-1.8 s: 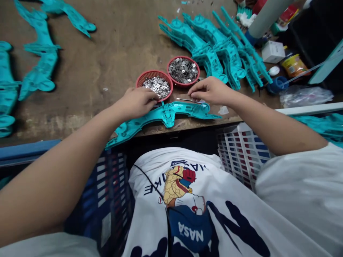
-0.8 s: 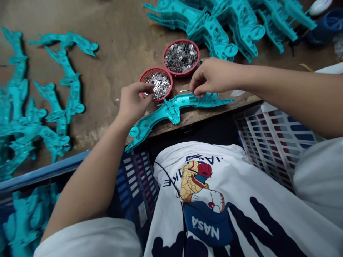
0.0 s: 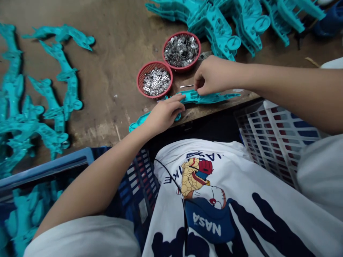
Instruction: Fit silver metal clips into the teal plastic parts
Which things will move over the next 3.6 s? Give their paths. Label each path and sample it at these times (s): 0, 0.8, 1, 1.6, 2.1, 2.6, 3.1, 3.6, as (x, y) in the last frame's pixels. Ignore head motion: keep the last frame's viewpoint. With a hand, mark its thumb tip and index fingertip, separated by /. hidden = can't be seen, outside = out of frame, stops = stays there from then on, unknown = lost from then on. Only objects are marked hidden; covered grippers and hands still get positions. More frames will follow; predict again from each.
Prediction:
thin metal tool: (188, 86) hidden hidden hidden (185, 86) (194, 85) (197, 93) (193, 96)
left hand: (178, 110)/(184, 114) (180, 97)/(177, 96) (178, 97)/(171, 96) (187, 109)/(189, 87) (188, 111)/(189, 86) (185, 109)/(185, 87) (185, 114)/(191, 93) (183, 111)/(189, 95)
right hand: (191, 96)/(197, 91) (183, 95)/(175, 94) (180, 94)/(171, 97) (192, 85)/(186, 91) (189, 94)/(189, 101) (203, 85)/(200, 86) (207, 91)/(203, 96) (203, 95)/(203, 98)

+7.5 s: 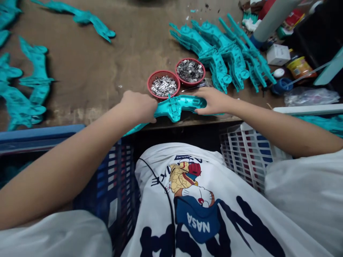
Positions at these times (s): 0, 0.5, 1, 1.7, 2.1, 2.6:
small silver metal clip: hidden hidden hidden (197, 66) (198, 87) (193, 96)
left hand: (164, 120)/(149, 110) (172, 117)/(162, 113) unknown
right hand: (194, 110)/(190, 102) (187, 74)/(186, 75) (186, 77)/(186, 79) (192, 74)/(198, 72) (194, 95)/(199, 91) (191, 99)/(191, 98)

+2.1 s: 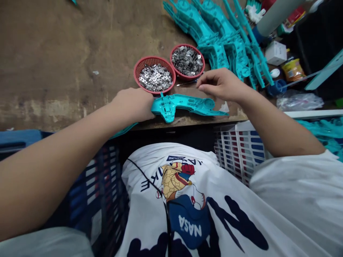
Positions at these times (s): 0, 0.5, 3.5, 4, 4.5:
small silver metal clip: (197, 84) (191, 94) hidden hidden hidden
right hand: (192, 93)/(197, 88) (188, 97)/(188, 95) (164, 77)/(158, 77) (167, 76)/(165, 79) (185, 99)/(186, 101)

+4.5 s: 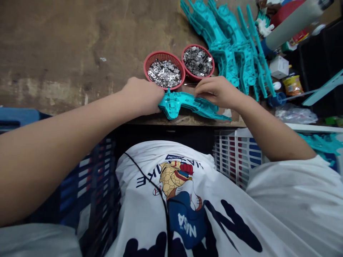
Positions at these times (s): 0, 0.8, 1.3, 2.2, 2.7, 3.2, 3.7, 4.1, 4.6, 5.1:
stack of teal plastic parts: (171, 103) (168, 101) (168, 102) (167, 102) (163, 102) (169, 103) (163, 105) stops
thin metal tool: hidden (191, 84) (191, 84) (191, 84) (194, 82) (193, 81) (197, 99) (197, 103) (194, 102) (213, 77)
left hand: (160, 109)/(156, 102) (158, 110)/(154, 97) (160, 107)/(154, 100) (157, 110)/(154, 99) (153, 109)/(146, 97) (177, 125)/(188, 99) (179, 116)/(187, 93) (177, 118)/(190, 95) (177, 116)/(187, 93) (179, 113)/(189, 95)
right hand: (192, 97)/(192, 100) (192, 96)/(188, 100) (193, 98)/(190, 102) (193, 98)/(188, 102) (200, 85)/(201, 87) (203, 86)/(199, 87) (208, 109)/(204, 104) (205, 105)/(203, 106) (199, 109)/(199, 108) (197, 89)/(193, 84)

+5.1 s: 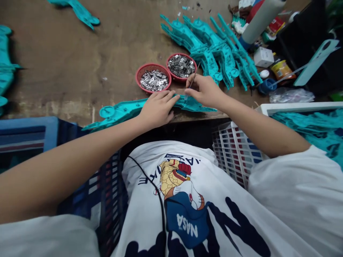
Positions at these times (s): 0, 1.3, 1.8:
left hand: (172, 113)/(179, 96) (144, 111)/(142, 93) (139, 116)/(146, 104)
right hand: (182, 88)/(179, 85) (184, 108)/(180, 96) (170, 111)/(149, 109)

